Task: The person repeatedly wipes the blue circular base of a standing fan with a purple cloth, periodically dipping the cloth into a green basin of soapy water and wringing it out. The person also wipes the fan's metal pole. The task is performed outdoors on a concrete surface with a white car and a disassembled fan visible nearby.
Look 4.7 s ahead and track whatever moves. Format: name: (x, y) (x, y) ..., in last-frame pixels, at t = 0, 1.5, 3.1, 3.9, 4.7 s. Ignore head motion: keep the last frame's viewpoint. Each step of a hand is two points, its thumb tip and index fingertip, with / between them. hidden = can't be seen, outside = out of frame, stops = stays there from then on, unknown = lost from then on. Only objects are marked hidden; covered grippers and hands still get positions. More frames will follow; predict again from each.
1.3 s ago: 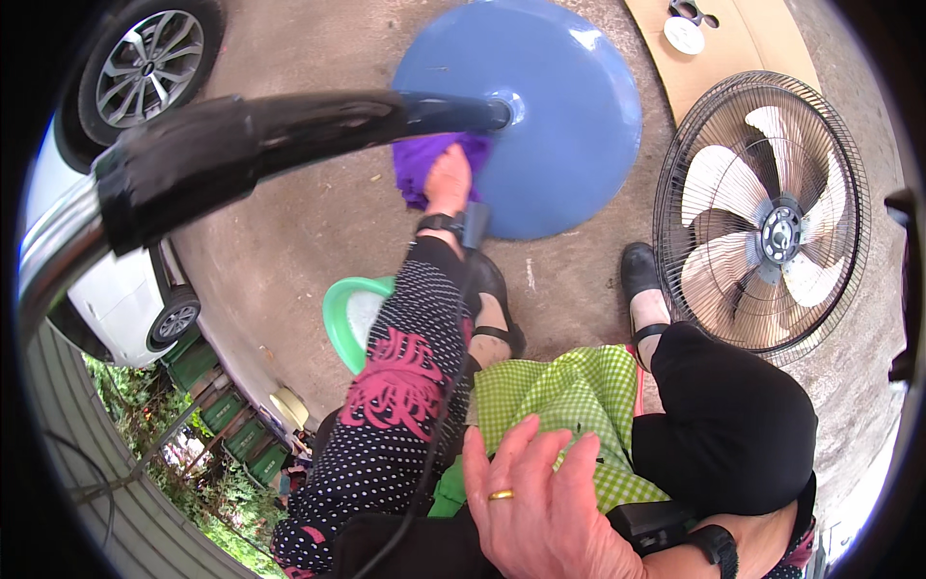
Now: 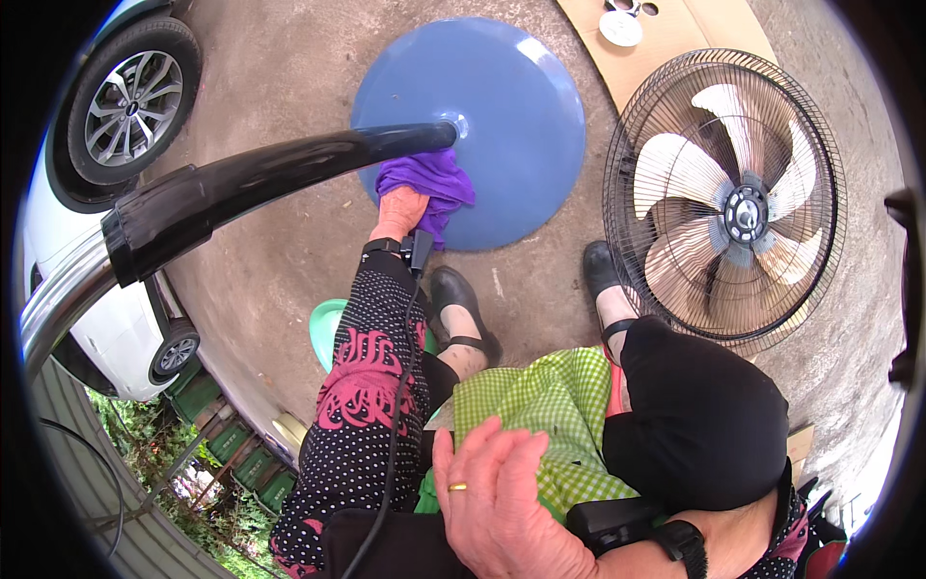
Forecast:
purple cloth: (430, 184) (394, 209) (68, 340) (214, 290) hidden
left hand: (425, 186)/(422, 187) (403, 236)/(409, 233) unknown
right hand: (599, 404)/(499, 466) (587, 477)/(544, 523) (484, 412)/(458, 355) (393, 293)/(350, 219) unknown

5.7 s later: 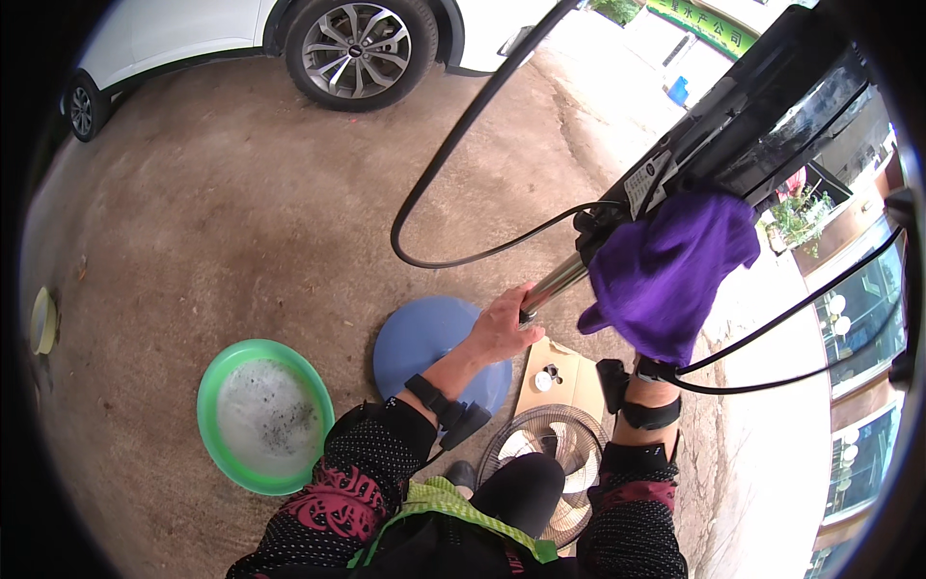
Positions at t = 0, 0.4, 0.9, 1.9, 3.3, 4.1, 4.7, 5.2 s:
purple cloth: (670, 271) (714, 250) (800, 175) (675, 266) (617, 312) (560, 313) (623, 311) (564, 291)
left hand: (540, 331)/(528, 282) (536, 334)/(524, 284) (536, 336)/(528, 287) (542, 340)/(535, 290) (526, 330)/(530, 302) (522, 318)/(527, 286) (526, 326)/(532, 289) (505, 333)/(521, 316)
right hand: (661, 251)/(666, 226) (732, 224)/(734, 198) (840, 108)/(833, 85) (693, 228)/(691, 200) (615, 257)/(623, 238) (547, 282)/(553, 265) (607, 217)/(648, 226) (556, 239)/(571, 237)

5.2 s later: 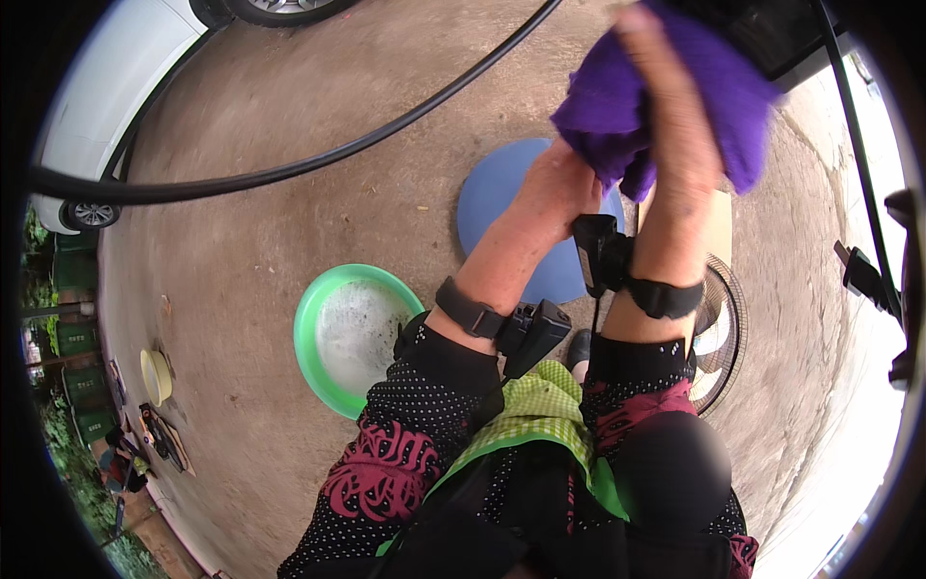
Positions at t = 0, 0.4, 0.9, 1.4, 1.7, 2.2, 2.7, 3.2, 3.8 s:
purple cloth: (658, 101) (614, 134) (607, 155) (627, 194) (644, 115) (616, 143) (619, 143) (628, 133) (611, 167)
left hand: (592, 177)/(608, 149) (572, 228)/(559, 217) (532, 257)/(533, 242) (545, 253)/(536, 234) (541, 241)/(548, 230) (542, 241)/(537, 218) (554, 247)/(557, 235) (583, 286)/(584, 231) (548, 267)/(548, 254)
right hand: (609, 11)/(637, 11) (579, 87)/(607, 77) (577, 117)/(604, 102) (611, 144)/(643, 117) (638, 26)/(647, 24) (595, 81)/(625, 85) (604, 86)/(628, 95) (624, 79)/(631, 88) (582, 118)/(619, 114)

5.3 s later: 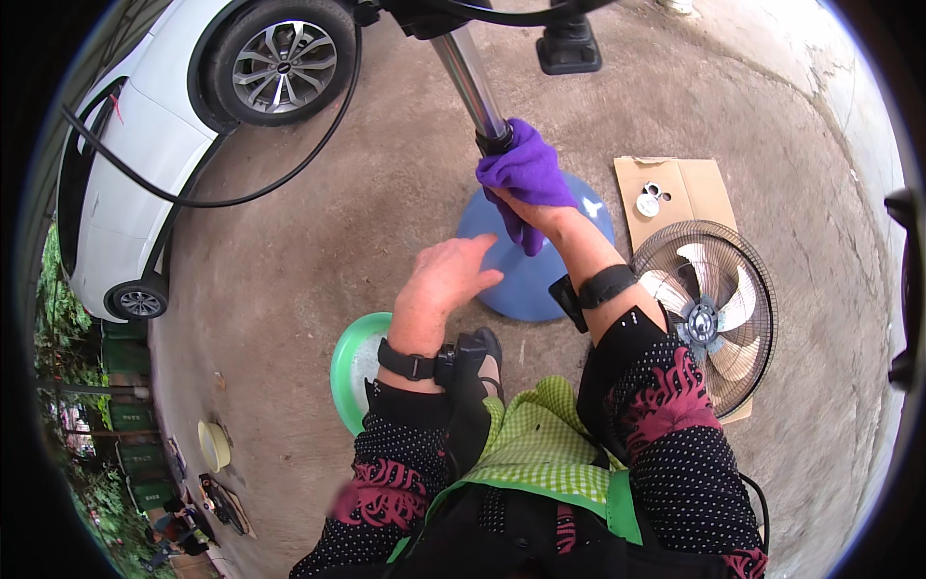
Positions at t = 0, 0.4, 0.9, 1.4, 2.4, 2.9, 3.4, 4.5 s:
purple cloth: (525, 177) (530, 194) (564, 174) (505, 244) (380, 152) (490, 154) (502, 244) (563, 235)
left hand: (497, 278)/(491, 240) (501, 277)/(495, 240) (498, 217)/(471, 178) (481, 194)/(506, 190) (320, 116)/(359, 88) (463, 133)/(459, 104) (495, 212)/(481, 198) (567, 241)/(557, 214)
right hand: (483, 174)/(498, 153) (490, 190)/(504, 164) (528, 149)/(525, 145) (509, 180)/(479, 197) (420, 330)/(400, 270) (503, 361)/(499, 335) (511, 412)/(504, 378) (547, 361)/(537, 327)

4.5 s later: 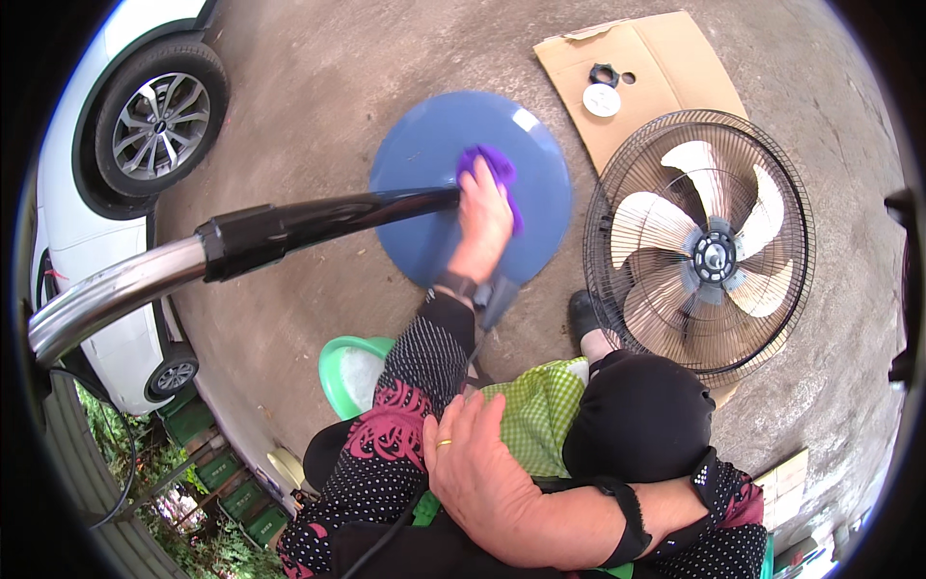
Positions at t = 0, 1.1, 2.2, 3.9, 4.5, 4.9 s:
purple cloth: (492, 181) (520, 242) (431, 230) (488, 506) (596, 507) (588, 507)
green plastic basin: (362, 376) (362, 376) (362, 376) (362, 376) (362, 376) (385, 390)
left hand: (500, 187)/(475, 157) (516, 263)/(514, 269) (453, 259)/(446, 228) (415, 486)/(415, 461) (458, 422)/(478, 411) (447, 410)/(451, 401)
right hand: (455, 458)/(439, 408) (453, 482)/(450, 437) (457, 447)/(437, 416) (516, 531)/(480, 478) (600, 530)/(588, 466) (598, 530)/(588, 477)

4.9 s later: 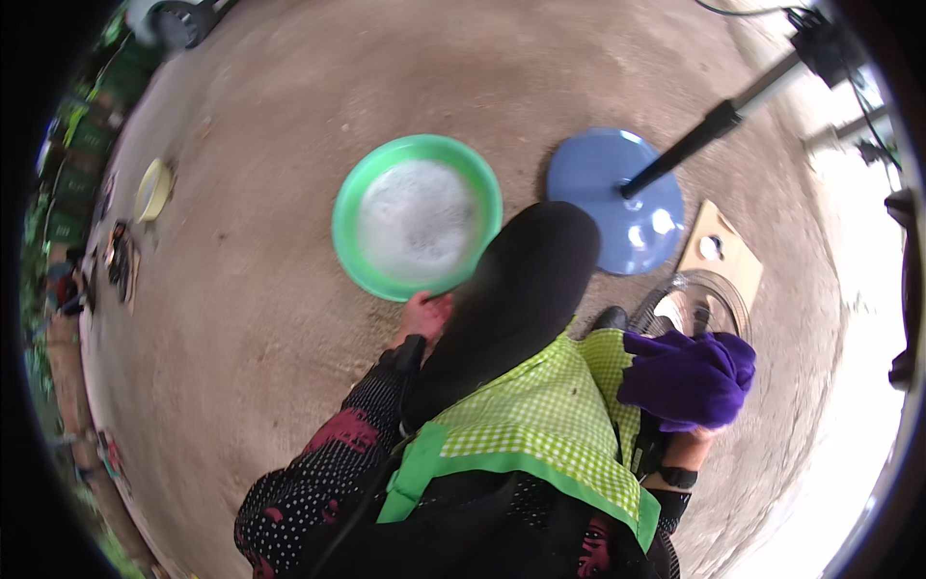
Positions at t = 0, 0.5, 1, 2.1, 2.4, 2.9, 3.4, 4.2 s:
purple cloth: (687, 378) (686, 373) (686, 373) (639, 364) (602, 336) (655, 312) (630, 347) (648, 357)
green plastic basin: (417, 217) (396, 225) (388, 228) (401, 230) stops
left hand: (426, 290)/(435, 288) (372, 289)/(380, 295) (359, 289)/(365, 300) (608, 310)/(612, 299) (624, 360)/(627, 347) (646, 280)/(647, 272) (653, 303)/(656, 322) (637, 266)/(654, 282)
right hand: (715, 379)/(721, 337) (702, 393)/(707, 335) (689, 403)/(695, 336) (627, 417)/(628, 355) (618, 360)/(598, 321) (643, 335)/(645, 289) (672, 314)/(632, 297) (738, 355)/(686, 318)

